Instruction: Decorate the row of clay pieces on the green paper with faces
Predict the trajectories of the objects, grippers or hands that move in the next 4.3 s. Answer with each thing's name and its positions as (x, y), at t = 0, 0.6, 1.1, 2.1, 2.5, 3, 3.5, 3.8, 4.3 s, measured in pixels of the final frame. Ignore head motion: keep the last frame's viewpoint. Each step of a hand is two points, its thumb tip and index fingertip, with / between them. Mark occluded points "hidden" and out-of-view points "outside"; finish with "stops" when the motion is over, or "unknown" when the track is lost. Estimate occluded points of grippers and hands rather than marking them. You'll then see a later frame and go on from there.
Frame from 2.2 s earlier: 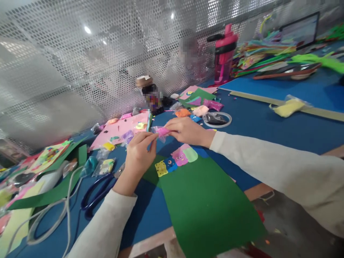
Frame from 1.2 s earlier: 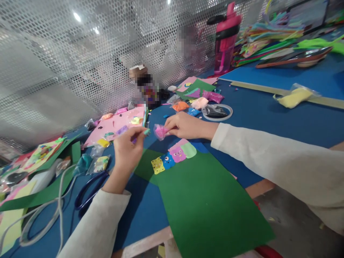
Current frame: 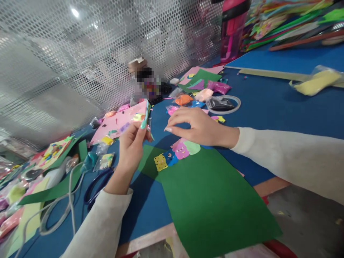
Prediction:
left hand: (148, 125)/(149, 132) (158, 131)/(159, 130) (159, 134)/(158, 131) (158, 136)/(161, 134) (161, 139)/(162, 138) (165, 141)/(164, 137) (160, 139)/(161, 137) (163, 141)/(164, 141) (156, 138)/(162, 133)
right hand: (169, 128)/(167, 132) (167, 128)/(165, 134) (167, 140)/(157, 132) (173, 116)/(171, 120) (166, 117)/(163, 128) (163, 130)/(157, 143) (167, 117)/(172, 133) (226, 49)/(227, 55) (237, 69)/(242, 76)

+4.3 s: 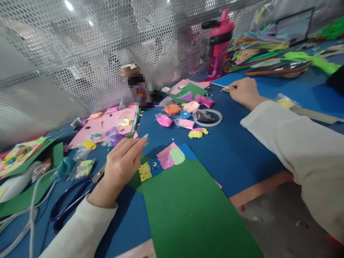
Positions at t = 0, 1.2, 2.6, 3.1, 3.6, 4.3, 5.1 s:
left hand: (142, 147)/(148, 143) (161, 157)/(165, 151) (160, 156)/(166, 149) (148, 149)/(151, 134) (153, 152)/(157, 150) (160, 159)/(160, 161) (148, 144)/(156, 148)
right hand: (219, 89)/(223, 96) (164, 151)/(170, 156) (163, 149)/(167, 156) unknown

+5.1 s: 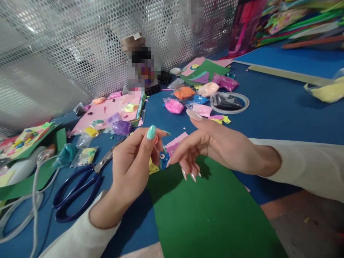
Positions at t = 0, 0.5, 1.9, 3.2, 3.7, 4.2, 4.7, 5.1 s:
left hand: (156, 131)/(166, 137) (173, 150)/(175, 135) (176, 155)/(182, 150) (165, 139)/(170, 139) (167, 145)/(171, 143) (166, 151)/(178, 143) (154, 156)/(160, 153) (160, 153)/(165, 153)
right hand: (184, 112)/(175, 170) (173, 167)/(177, 181) (176, 159)/(176, 176) (179, 135)/(176, 154) (176, 136)/(181, 159) (175, 131)/(192, 166) (177, 116)/(167, 151) (175, 125)/(169, 154)

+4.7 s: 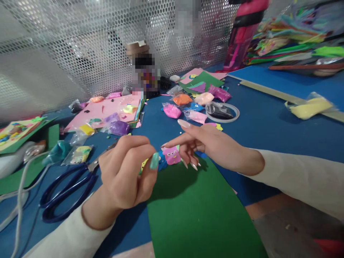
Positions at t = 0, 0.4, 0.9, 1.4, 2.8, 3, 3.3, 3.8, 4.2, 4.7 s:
left hand: (153, 156)/(158, 154) (158, 154)/(163, 153) (161, 153)/(166, 151) (167, 158)/(168, 158) (174, 165)/(178, 152) (172, 160)/(178, 147) (184, 176)/(174, 157) (190, 214)/(174, 173) (160, 158)/(169, 148) (167, 155)/(173, 140)
right hand: (176, 121)/(164, 153) (174, 129)/(166, 155) (174, 130)/(170, 158) (174, 133)/(174, 163) (170, 145)/(184, 169) (170, 152)/(178, 166) (172, 175)/(171, 182) (173, 193)/(178, 184) (173, 149)/(172, 146) (170, 151)/(171, 150)

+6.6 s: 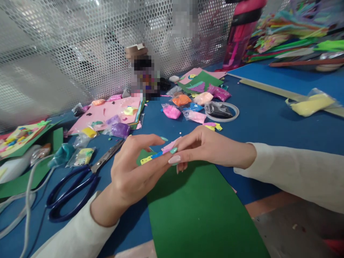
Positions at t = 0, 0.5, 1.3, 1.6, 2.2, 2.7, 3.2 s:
left hand: (166, 157)/(173, 156) (160, 151)/(166, 149) (164, 157)/(169, 160) (158, 147)/(160, 144) (161, 150)/(166, 147) (166, 155)/(165, 151) (166, 156)/(169, 154)
right hand: (169, 160)/(172, 167) (170, 145)/(171, 153) (170, 155)/(169, 161) (174, 137)/(176, 143) (173, 146)/(176, 146) (172, 142)/(174, 145) (171, 142)/(175, 145)

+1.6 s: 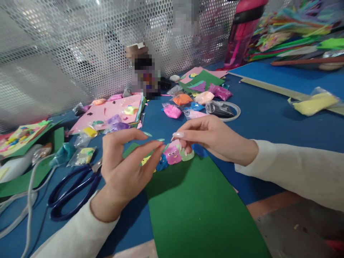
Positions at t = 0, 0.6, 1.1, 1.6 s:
left hand: (158, 146)/(161, 144) (162, 149)/(167, 146) (167, 155)/(166, 151) (167, 155)/(170, 154)
right hand: (175, 137)/(177, 143) (174, 146)/(176, 146) (173, 141)/(175, 144) (172, 141)/(176, 144)

